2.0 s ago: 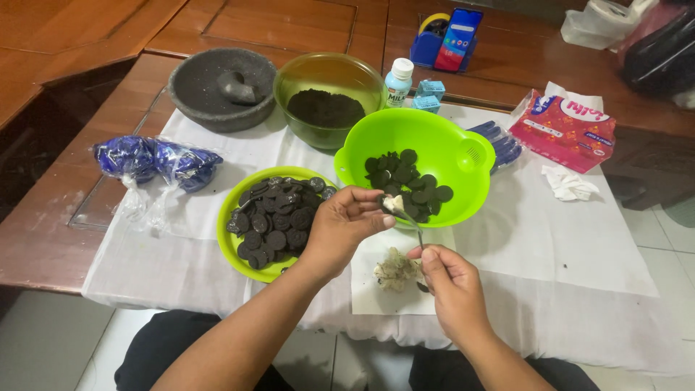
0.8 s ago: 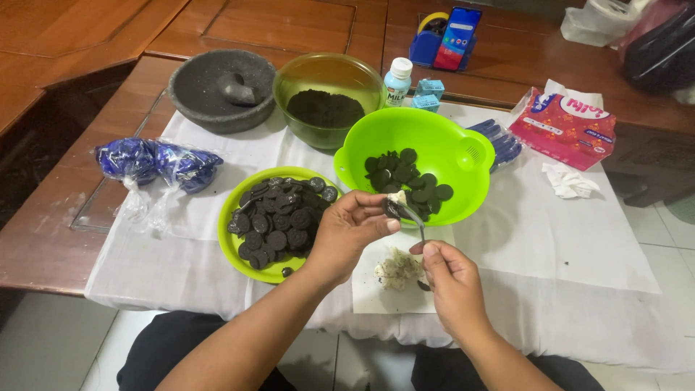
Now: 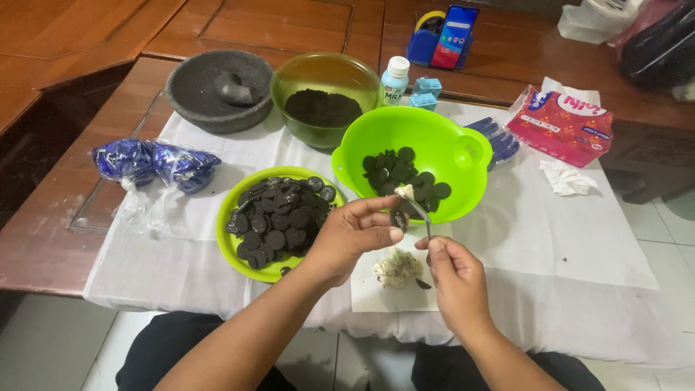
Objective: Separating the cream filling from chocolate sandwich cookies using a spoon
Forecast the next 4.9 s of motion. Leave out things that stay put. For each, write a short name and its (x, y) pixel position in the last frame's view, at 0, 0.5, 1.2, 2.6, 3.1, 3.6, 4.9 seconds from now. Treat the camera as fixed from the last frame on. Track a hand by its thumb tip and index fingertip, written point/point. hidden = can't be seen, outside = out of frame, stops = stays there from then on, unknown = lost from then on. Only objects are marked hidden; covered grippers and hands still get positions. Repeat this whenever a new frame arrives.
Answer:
metal spoon: (428, 224) (454, 208) (494, 197) (502, 200) (509, 195) (472, 205) (450, 218)
chocolate cookie half: (399, 219) (368, 205) hidden hidden hidden hidden hidden
left hand: (394, 238)/(398, 202) (366, 224)/(371, 192) (427, 284)/(436, 284) (374, 170)/(376, 159) (370, 178)/(374, 168) (431, 202)/(423, 184) (412, 251)/(414, 229)
right hand: (435, 247)/(418, 248) (460, 227)/(444, 230) (497, 215)/(478, 216) (503, 221)/(483, 222) (512, 219)/(490, 219) (463, 236)/(458, 226) (447, 237)/(435, 240)

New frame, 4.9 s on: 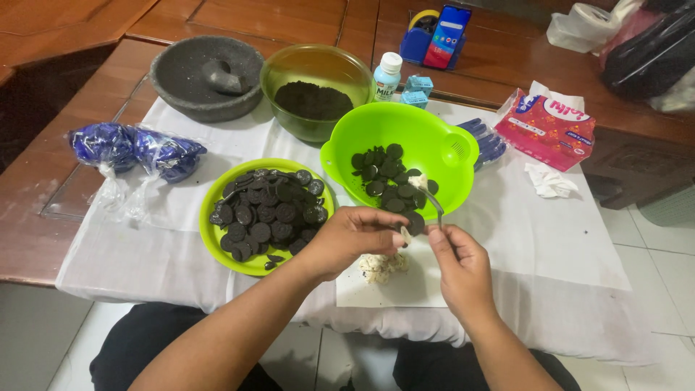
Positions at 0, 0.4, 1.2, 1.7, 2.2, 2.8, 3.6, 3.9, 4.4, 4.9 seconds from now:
metal spoon: (439, 211) (444, 219) (450, 214) (439, 207) (410, 225) (415, 219) (432, 211) (427, 220) (417, 230) (422, 255)
chocolate cookie half with cream: (404, 234) (384, 200) (341, 181) (315, 170) (378, 194) (388, 206) (403, 229) (399, 222) (405, 226) (398, 222)
left hand: (401, 242)/(403, 222) (380, 205)/(380, 188) (278, 191)/(265, 186) (319, 186)/(322, 163) (373, 217)/(375, 186) (384, 224)/(387, 198) (395, 244)/(408, 200) (394, 235)/(399, 220) (403, 241)/(404, 229) (395, 231)/(398, 225)
right hand: (435, 230)/(424, 232) (452, 226)/(451, 225) (456, 229)/(455, 222) (447, 233)/(431, 232) (421, 253)/(404, 254) (422, 244)/(406, 246) (437, 235)/(420, 235) (444, 237)/(428, 247) (435, 248)/(424, 252) (442, 269)/(432, 275)

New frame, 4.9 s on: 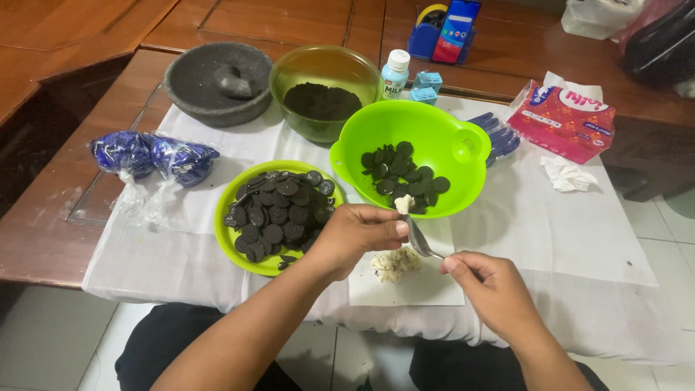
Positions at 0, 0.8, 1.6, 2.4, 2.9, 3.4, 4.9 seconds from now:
metal spoon: (430, 253) (441, 251) (441, 228) (469, 208) (510, 189) (508, 189) (448, 172)
chocolate cookie half with cream: (404, 220) (385, 243) (403, 227) (304, 180) hidden hidden hidden
left hand: (400, 229)/(404, 223) (381, 257)/(386, 235) (395, 239)/(405, 218) (302, 199)/(301, 180) (305, 184)/(301, 157) (405, 162)/(404, 162) (439, 187)/(435, 176)
right hand: (451, 267)/(441, 273) (468, 265)/(457, 263) (457, 247)/(443, 257) (482, 233)/(465, 238) (511, 222)/(491, 217) (509, 224)/(490, 218) (443, 195)/(451, 184)

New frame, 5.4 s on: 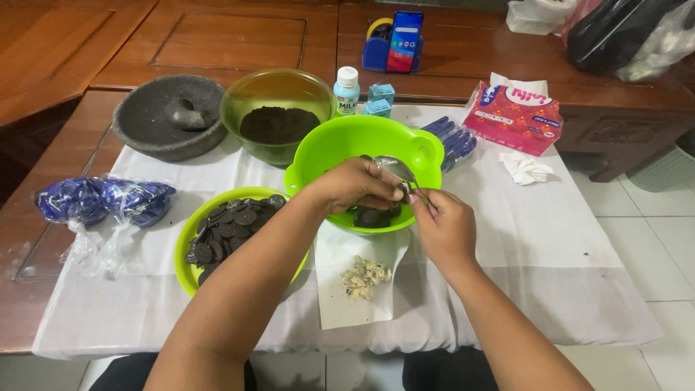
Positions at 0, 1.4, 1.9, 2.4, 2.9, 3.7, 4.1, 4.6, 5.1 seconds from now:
metal spoon: (414, 184) (422, 170) (411, 173) (415, 169) (413, 173) (403, 196) (420, 208) stops
handful of chocolate cookie pieces: (402, 192) (388, 187) (375, 179) (379, 181) (377, 183) (345, 181) (354, 184) (358, 184) (362, 184)
left hand: (399, 197)/(397, 187) (376, 163)/(382, 158) (374, 159)/(371, 149) (379, 159)/(378, 150) (379, 160)/(377, 150) (310, 163)/(335, 150) (337, 175)/(343, 153) (356, 195)/(347, 153) (359, 195)/(353, 152)
right hand: (415, 198)/(414, 199) (413, 190)/(411, 192) (431, 196)/(418, 192) (434, 194)/(421, 189) (431, 195)/(418, 192) (429, 215)/(417, 211) (435, 220)/(430, 212) stops

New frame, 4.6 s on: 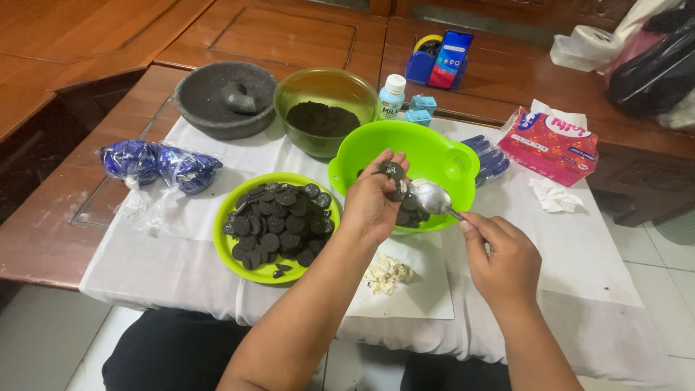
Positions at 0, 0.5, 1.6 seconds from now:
metal spoon: (451, 211) (451, 209) (454, 197)
left hand: (391, 190)/(386, 151) (394, 190)/(393, 150) (367, 163)/(384, 146)

